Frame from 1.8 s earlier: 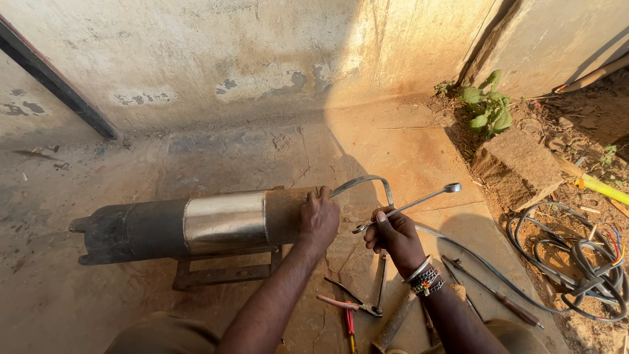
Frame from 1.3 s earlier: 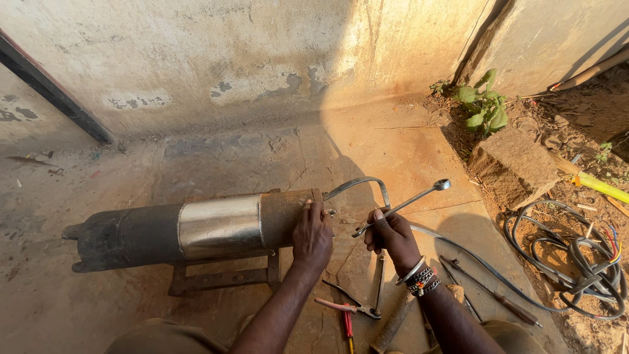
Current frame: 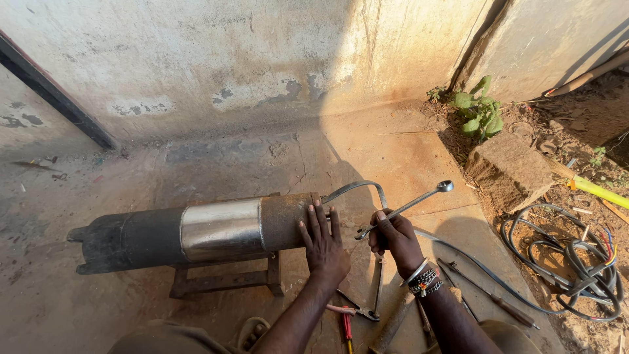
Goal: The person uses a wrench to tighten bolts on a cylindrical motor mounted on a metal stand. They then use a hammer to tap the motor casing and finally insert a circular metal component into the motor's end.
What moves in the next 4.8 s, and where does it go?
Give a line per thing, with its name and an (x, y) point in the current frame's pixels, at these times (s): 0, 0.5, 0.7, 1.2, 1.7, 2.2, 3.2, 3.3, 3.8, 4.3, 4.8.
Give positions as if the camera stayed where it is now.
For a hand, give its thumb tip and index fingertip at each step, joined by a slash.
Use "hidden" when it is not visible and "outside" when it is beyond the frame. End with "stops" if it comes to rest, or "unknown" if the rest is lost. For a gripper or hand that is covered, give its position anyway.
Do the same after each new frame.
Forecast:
silver combination wrench: (404, 207) (405, 209) (402, 208) (404, 206) (403, 207) (400, 209) (385, 210) (382, 210) (392, 211) stops
cylindrical motor with steel band: (204, 232) (206, 231) (203, 229) (205, 229) (203, 231) (203, 233) (212, 229) (210, 231) (222, 226) stops
left hand: (347, 259)/(330, 215) (359, 273)/(339, 234) (349, 261)/(338, 218) (354, 263)/(339, 223) (335, 247)/(330, 212) (316, 220)/(320, 214) (326, 219)/(326, 216) (325, 217)/(325, 213) (329, 220)/(329, 212) (329, 217)/(327, 214) (329, 223)/(327, 209)
right hand: (381, 214)/(373, 226) (380, 214)/(373, 226) (379, 214)/(372, 227) (377, 213)/(372, 225) (377, 212)/(371, 225) (375, 214)/(371, 226) (362, 220)/(362, 231) stops

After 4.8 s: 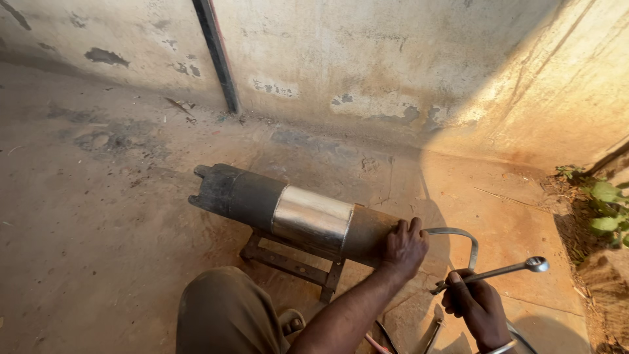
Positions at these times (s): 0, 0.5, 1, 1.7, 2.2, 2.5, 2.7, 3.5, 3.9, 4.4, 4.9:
silver combination wrench: (487, 274) (477, 270) (480, 271) (435, 222) (426, 220) (429, 220) (421, 223) (465, 254) (436, 222) (457, 238) (436, 249)
cylindrical motor with steel band: (305, 216) (291, 218) (295, 219) (292, 218) (290, 224) stops
left hand: (407, 255)/(411, 241) (407, 250)/(406, 238) (404, 257)/(404, 243) (406, 261)/(405, 232) (409, 265)/(407, 233) (409, 266)/(406, 234) (409, 265)/(406, 233) (408, 291)/(409, 233) (406, 284)/(404, 229) (399, 292)/(408, 230) (397, 290)/(405, 229)
right hand: (455, 272)/(449, 283) (448, 272)/(442, 283) (459, 266)/(445, 283) (431, 212)/(424, 233) (416, 217)/(414, 241) (418, 217)/(416, 240) (412, 217)/(414, 241) (447, 245)/(437, 254) (429, 216)/(422, 240) (440, 246)/(433, 264) (423, 259)/(416, 267)

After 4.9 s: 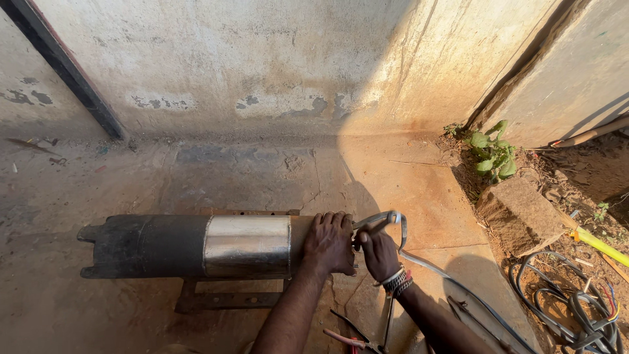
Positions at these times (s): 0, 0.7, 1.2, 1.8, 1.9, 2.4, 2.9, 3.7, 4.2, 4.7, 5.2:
silver combination wrench: (375, 228) (364, 197) (394, 273) (366, 201) (362, 201) (381, 285) (371, 200) (381, 289) (383, 196) (366, 200) (395, 206)
right hand: (367, 242)/(361, 249) (356, 193)/(359, 212) (371, 261)/(376, 264) (358, 196)/(361, 217) (355, 194)/(360, 215) (362, 280)/(365, 266) (360, 199)/(361, 218) (368, 286)/(370, 275) (381, 189)/(374, 208) (360, 189)/(362, 208) (389, 206)/(380, 223)

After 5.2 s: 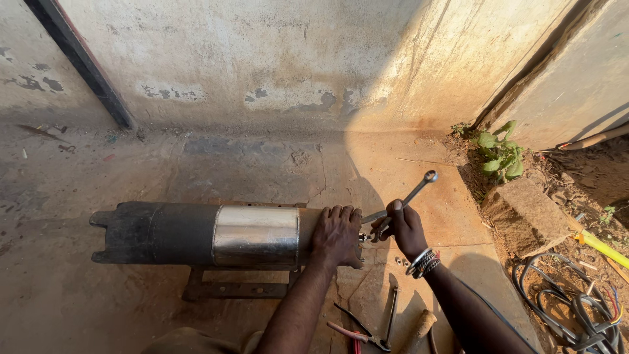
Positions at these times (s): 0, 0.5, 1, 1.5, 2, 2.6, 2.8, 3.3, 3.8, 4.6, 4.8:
silver combination wrench: (404, 204) (389, 208) (389, 193) (393, 212) (397, 200) (387, 244) (387, 293) (378, 191) (384, 212) (374, 190) (379, 191)
right hand: (397, 204)/(388, 220) (379, 211)/(373, 223) (385, 189)/(379, 205) (379, 209)/(373, 220) (393, 196)/(384, 213) (374, 233)/(368, 236) (369, 296)/(375, 288) (372, 184)/(370, 198) (375, 213)/(371, 224) (366, 189)/(364, 200) (369, 183)/(369, 198)

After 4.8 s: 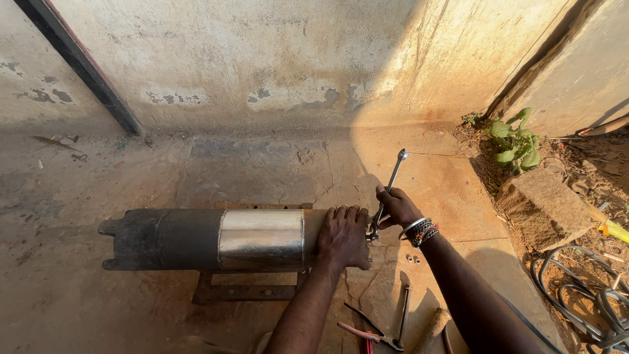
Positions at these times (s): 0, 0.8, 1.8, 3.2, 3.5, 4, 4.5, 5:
silver combination wrench: (387, 193) (400, 226) (393, 190) (377, 196) (377, 196) (390, 287) (388, 290) (400, 189)
left hand: (365, 270)/(360, 208) (366, 272)/(368, 214) (370, 241)/(370, 220) (367, 245)/(362, 218) (367, 246)/(363, 217) (375, 268)/(366, 216) (370, 262)/(367, 221) (372, 248)/(366, 215)
right hand: (376, 185)/(376, 200) (388, 224)/(382, 228) (392, 175)/(388, 196) (369, 180)/(375, 200) (371, 178)/(375, 198) (376, 301)/(383, 285) (378, 303)/(383, 289) (399, 172)/(396, 190)

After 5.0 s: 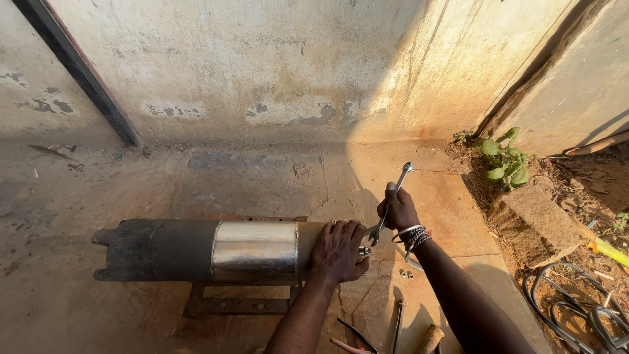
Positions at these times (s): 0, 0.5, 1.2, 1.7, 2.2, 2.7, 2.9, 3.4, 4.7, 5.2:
silver combination wrench: (391, 202) (372, 212) (402, 228) (368, 206) (369, 203) (366, 215) (368, 209) (367, 209) (364, 208) (372, 292)
left hand: (364, 259)/(359, 227) (366, 262)/(356, 229) (365, 276)/(360, 237) (368, 264)/(359, 240) (365, 265)/(357, 239) (366, 264)/(356, 240) (366, 264)/(358, 239) (366, 264)/(356, 242) (359, 250)/(356, 242) (362, 268)/(355, 239)
right hand: (391, 185)/(387, 202) (369, 191)/(371, 213) (398, 226)/(391, 234) (361, 186)/(362, 201) (365, 181)/(365, 197) (357, 195)/(361, 211) (363, 193)/(364, 206) (356, 194)/(360, 206) (358, 183)/(361, 196) (361, 284)/(371, 283)

